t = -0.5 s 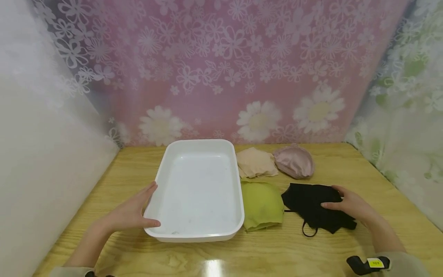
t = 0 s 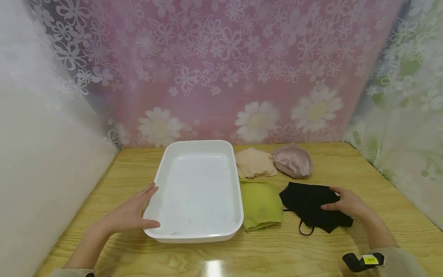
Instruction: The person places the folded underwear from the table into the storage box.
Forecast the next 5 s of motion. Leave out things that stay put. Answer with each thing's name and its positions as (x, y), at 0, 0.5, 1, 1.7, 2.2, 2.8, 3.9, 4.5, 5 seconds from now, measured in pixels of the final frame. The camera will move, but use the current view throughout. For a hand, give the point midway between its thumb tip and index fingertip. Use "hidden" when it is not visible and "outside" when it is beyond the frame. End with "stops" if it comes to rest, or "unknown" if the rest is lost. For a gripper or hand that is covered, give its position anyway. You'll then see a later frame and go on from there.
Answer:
black bra with straps: (314, 205) (312, 203) (311, 189) (283, 156) (245, 143) (206, 153) (199, 168) stops
right hand: (328, 196) (332, 195) (334, 180) (308, 147) (268, 133) (224, 143) (219, 157) (231, 146) (253, 146)

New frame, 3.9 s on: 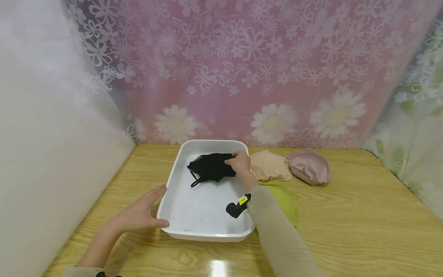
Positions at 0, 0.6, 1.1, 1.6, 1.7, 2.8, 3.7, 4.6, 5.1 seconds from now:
lime green bra: (281, 203) (281, 203) (281, 203) (281, 203) (281, 203) (276, 208) (276, 204) (289, 184) (290, 163)
right hand: (233, 157) (246, 147) (269, 148) (289, 170) (290, 172) (282, 194) (287, 190) (304, 171) (307, 151)

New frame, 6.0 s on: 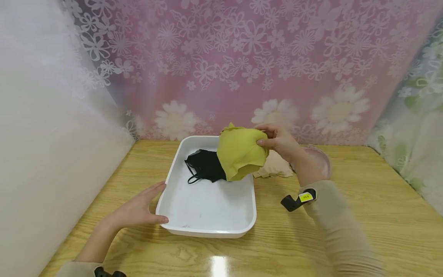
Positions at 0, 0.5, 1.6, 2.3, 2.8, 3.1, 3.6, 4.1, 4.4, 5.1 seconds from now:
lime green bra: (242, 152) (224, 167) (210, 202) (213, 204) stops
right hand: (259, 136) (239, 150) (220, 183) (227, 176) (245, 164) (261, 157) (280, 146) (285, 146) (283, 149) (282, 154)

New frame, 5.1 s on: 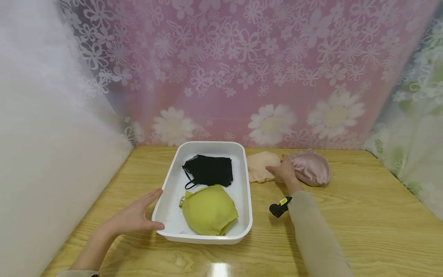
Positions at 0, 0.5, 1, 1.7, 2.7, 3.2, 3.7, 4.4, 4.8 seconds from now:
beige bra: (263, 166) (262, 167) (262, 166) (266, 159) (249, 139) (226, 145) (215, 152) (212, 165) (212, 165)
right hand: (279, 159) (279, 159) (280, 158) (285, 151) (270, 132) (246, 135) (233, 142) (230, 154) (229, 155)

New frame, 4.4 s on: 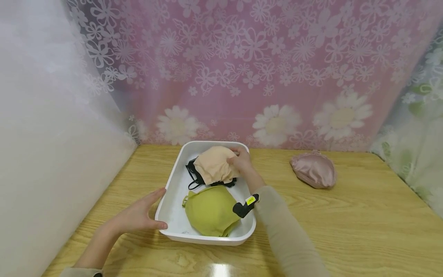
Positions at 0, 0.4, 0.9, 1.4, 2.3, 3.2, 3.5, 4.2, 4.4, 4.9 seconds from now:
right hand: (234, 154) (233, 155) (235, 147) (257, 139) (322, 141) (334, 159) (329, 161) (320, 164) (319, 167) unknown

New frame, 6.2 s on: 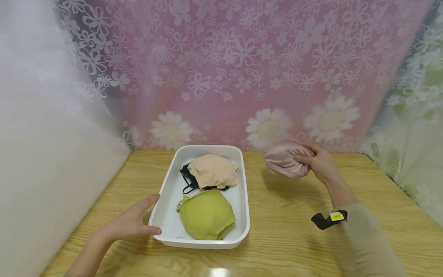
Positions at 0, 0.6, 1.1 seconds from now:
pink satin bra: (288, 158) (248, 161) (219, 193)
right hand: (301, 149) (261, 152) (231, 178)

